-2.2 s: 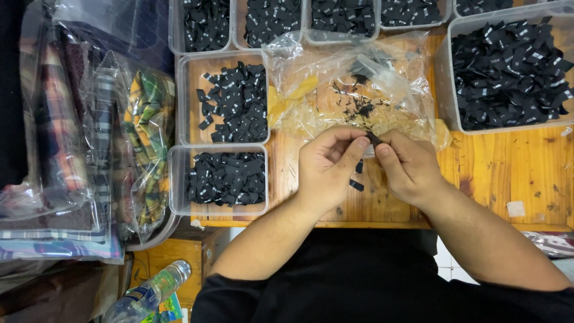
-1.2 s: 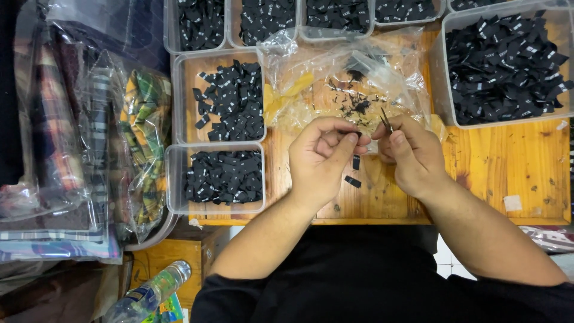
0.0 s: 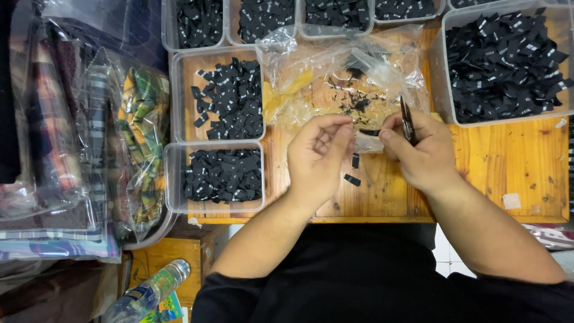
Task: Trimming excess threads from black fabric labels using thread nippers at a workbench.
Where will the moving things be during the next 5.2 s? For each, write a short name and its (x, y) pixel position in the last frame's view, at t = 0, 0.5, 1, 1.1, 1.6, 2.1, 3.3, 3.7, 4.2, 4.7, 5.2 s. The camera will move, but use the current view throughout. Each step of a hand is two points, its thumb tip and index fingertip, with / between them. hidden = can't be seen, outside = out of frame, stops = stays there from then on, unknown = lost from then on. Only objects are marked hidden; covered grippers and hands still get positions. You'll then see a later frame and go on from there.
black thread nippers: (407, 122) (404, 122) (406, 125) (406, 130) (402, 133) (396, 135) (383, 141) (388, 140) (382, 141) (381, 136) (389, 135)
black fabric label: (352, 179) (352, 179) (352, 179) (352, 179) (352, 179) (356, 185) (354, 134) (363, 142) (362, 143) stops
left hand: (347, 129)/(348, 119) (363, 135)/(367, 126) (365, 145)/(368, 142) (352, 132)/(359, 133) (320, 14)/outside (357, 182)/(360, 166) (348, 139)/(350, 127) (360, 145)/(357, 135) stops
right hand: (382, 131)/(381, 130) (379, 130)/(379, 130) (391, 129)/(390, 116) (391, 130)/(389, 120) (382, 133)/(385, 129) (378, 135)/(380, 128) (368, 142)/(365, 135) (371, 142)/(369, 138) (369, 140)/(366, 139) (370, 141)/(364, 141) (371, 140)/(368, 137)

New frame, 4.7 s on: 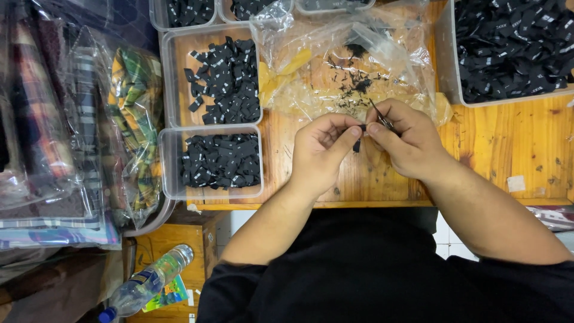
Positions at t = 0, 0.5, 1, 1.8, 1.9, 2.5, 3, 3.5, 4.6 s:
black thread nippers: (384, 118) (393, 117) (366, 127) (360, 125) (360, 125) (366, 116) (358, 122) (363, 116) (364, 128)
black fabric label: (363, 128) (360, 128) (342, 117) (350, 120) (350, 119) (351, 118) (339, 116) (337, 116) (348, 122)
left hand: (361, 129)/(361, 120) (359, 129)/(358, 121) (337, 119)/(338, 109) (352, 127)/(349, 117) (352, 127)/(349, 117) (350, 124)/(348, 114) (341, 120)/(343, 113) (337, 119)/(338, 112) (349, 125)/(346, 117)
right hand: (372, 124)/(367, 124) (374, 122)/(370, 119) (363, 133)/(355, 134) (364, 132)/(357, 141) (363, 132)/(356, 141) (373, 119)/(366, 130) (363, 129)/(358, 137) (367, 123)/(360, 131) (360, 132)/(355, 140)

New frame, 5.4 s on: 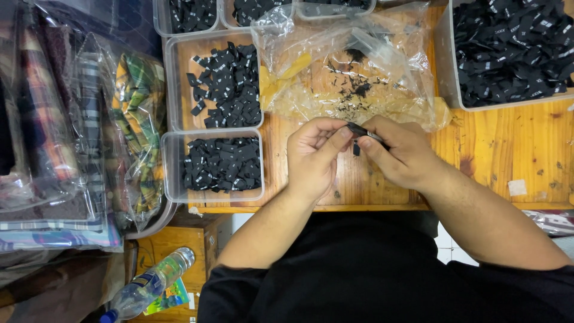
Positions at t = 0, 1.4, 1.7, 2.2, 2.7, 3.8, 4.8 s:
black thread nippers: (365, 133) (377, 117) (376, 118) (375, 115) (376, 118) (378, 138) (390, 123)
left hand: (350, 130)/(347, 122) (352, 128)/(349, 118) (339, 122)/(339, 112) (341, 128)/(335, 118) (343, 130)/(335, 127) (351, 131)/(341, 111) (350, 129)/(350, 118)
right hand: (362, 137)/(359, 145) (372, 121)/(370, 102) (366, 120)/(380, 106) (365, 117)/(370, 91) (365, 120)/(370, 88) (363, 137)/(359, 127) (373, 124)/(369, 121)

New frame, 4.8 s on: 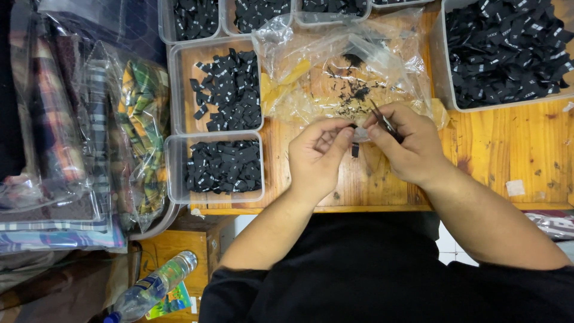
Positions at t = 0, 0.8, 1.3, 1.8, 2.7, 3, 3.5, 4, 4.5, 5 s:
black thread nippers: (387, 124) (361, 134) (360, 135) (361, 129) (363, 134) (361, 130) (373, 129) (383, 124) (397, 125) (458, 74)
black fabric label: (352, 127) (346, 129) (346, 128) (347, 128) (347, 130) (349, 130) (346, 123) (353, 124) (369, 129) (411, 73)
left hand: (347, 130)/(347, 119) (344, 129)/(345, 123) (344, 129)/(345, 123) (344, 129)/(345, 124) (347, 134)/(347, 125) (348, 132)/(349, 125) (339, 127)/(344, 117) (346, 138)/(354, 116) (361, 155)/(363, 131) (351, 171)/(350, 168)
right hand: (370, 125)/(366, 123) (363, 139)/(357, 142) (362, 139)/(358, 143) (366, 135)/(361, 144) (363, 139)/(361, 146) (364, 135)/(360, 150) (369, 128)/(365, 136) (368, 128)/(369, 118) (383, 124)/(383, 122) (440, 59)/(438, 74)

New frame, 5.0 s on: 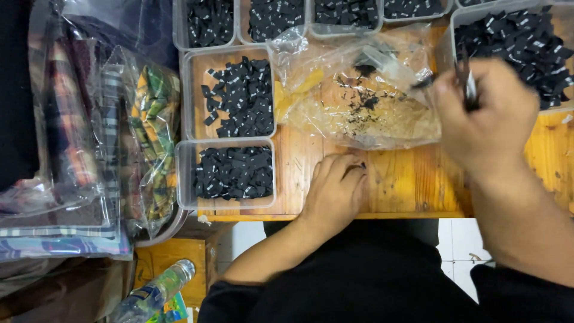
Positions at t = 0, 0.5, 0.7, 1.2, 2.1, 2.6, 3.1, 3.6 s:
black thread nippers: (468, 85) outside outside (407, 126) (403, 124) (399, 128) (400, 126) (369, 121)
black fabric label: (362, 165) (360, 169) (356, 164) (368, 143) (372, 124) (366, 120) (371, 122) (357, 117)
left hand: (363, 177)/(361, 175) (348, 175)/(361, 162) (348, 170)/(353, 160) (362, 149)/(355, 134) (360, 117)/(369, 104) (365, 127)/(356, 114) (372, 125)/(370, 114) (354, 123)/(356, 118)
right hand: (450, 70)/(449, 84) outside/(416, 8) (411, 4)/(428, 13) (387, 127)/(381, 115) (386, 118)/(381, 116) (381, 123)/(376, 117) (380, 124)/(376, 120) (382, 130)/(364, 126)

